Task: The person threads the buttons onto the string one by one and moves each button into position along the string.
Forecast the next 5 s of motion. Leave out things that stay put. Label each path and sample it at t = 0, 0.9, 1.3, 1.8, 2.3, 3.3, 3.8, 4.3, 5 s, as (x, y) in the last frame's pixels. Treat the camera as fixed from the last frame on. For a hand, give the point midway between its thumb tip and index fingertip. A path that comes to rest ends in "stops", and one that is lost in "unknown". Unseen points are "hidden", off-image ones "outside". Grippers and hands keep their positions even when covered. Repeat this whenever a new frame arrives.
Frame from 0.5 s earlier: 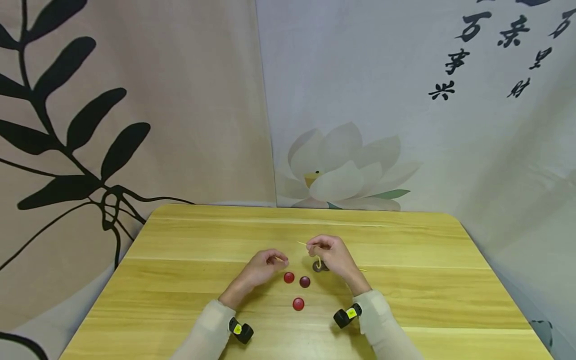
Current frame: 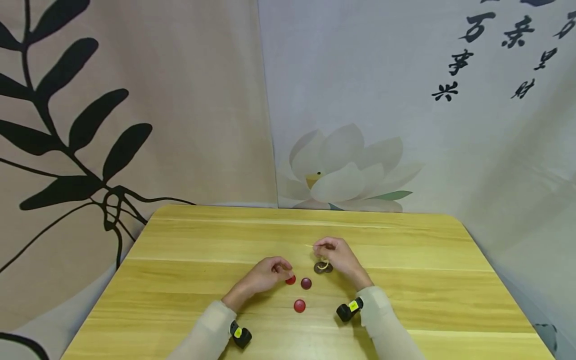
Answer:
yellow string: (322, 258) (325, 258) (325, 258) (325, 257) (325, 258) (317, 252) (314, 254) (312, 254) (309, 252)
bright red button: (291, 279) (291, 279) (291, 280) (290, 282) (291, 277) (285, 248) (288, 246) (292, 245) (294, 245)
left hand: (287, 271) (285, 277) (285, 278) (283, 279) (285, 274) (277, 246) (279, 244) (285, 244) (287, 242)

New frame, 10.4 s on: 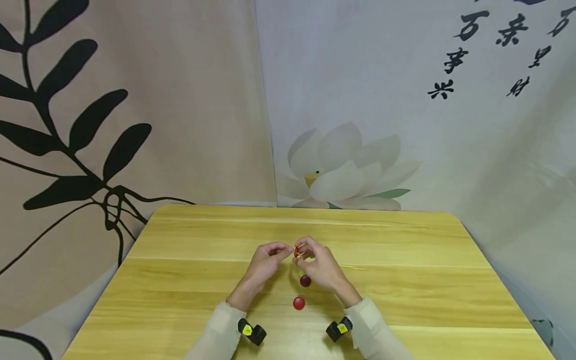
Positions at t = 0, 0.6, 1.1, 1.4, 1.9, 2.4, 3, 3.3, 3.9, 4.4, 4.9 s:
bright red button: (297, 251) (297, 250) (301, 251) (302, 251) (304, 251) (306, 250) (310, 250) (312, 250) (315, 252) (316, 256) (315, 262)
left hand: (287, 249) (283, 249) (283, 249) (284, 248) (284, 247) (280, 244) (279, 243) stops
right hand: (289, 254) (290, 252) (294, 252) (295, 253) (297, 253) (299, 252) (303, 252) (305, 252) (308, 254) (309, 258) (307, 264)

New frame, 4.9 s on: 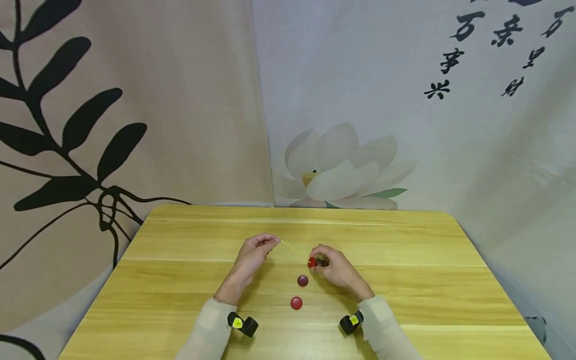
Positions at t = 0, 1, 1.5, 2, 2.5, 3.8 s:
left hand: (273, 240) (274, 242) (272, 243) (276, 245) (280, 245) (284, 247)
right hand: (305, 264) (307, 265) (307, 266) (306, 260) (297, 250) (295, 253)

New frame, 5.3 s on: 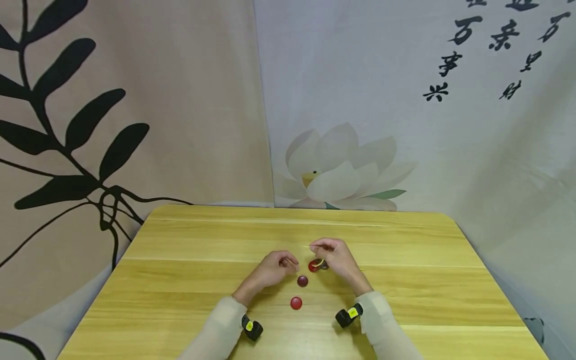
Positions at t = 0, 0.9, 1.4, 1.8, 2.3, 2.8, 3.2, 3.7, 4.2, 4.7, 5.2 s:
dark maroon button: (302, 281) (302, 281) (302, 282) (302, 280) (299, 280) (299, 280) (299, 278) (299, 273) (292, 261) (288, 252) (287, 250)
left hand: (292, 267) (295, 275) (296, 278) (295, 279) (292, 278) (292, 277) (292, 276) (291, 272) (284, 260) (279, 252) (277, 250)

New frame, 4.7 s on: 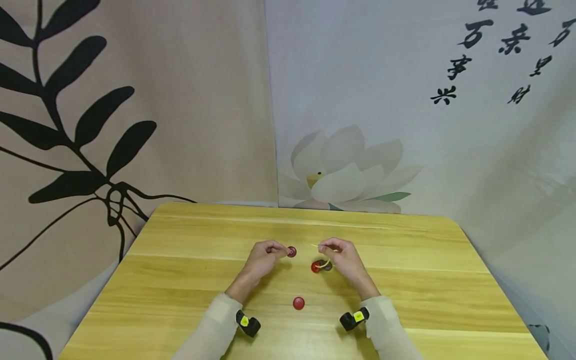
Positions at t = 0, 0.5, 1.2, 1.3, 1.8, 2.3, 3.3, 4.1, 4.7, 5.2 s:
yellow string: (328, 257) (324, 255) (320, 253) (319, 253) (316, 252) (314, 252) (312, 252) stops
right hand: (314, 247) (312, 246) (307, 247) (307, 247) (303, 248) (303, 249) (302, 250) stops

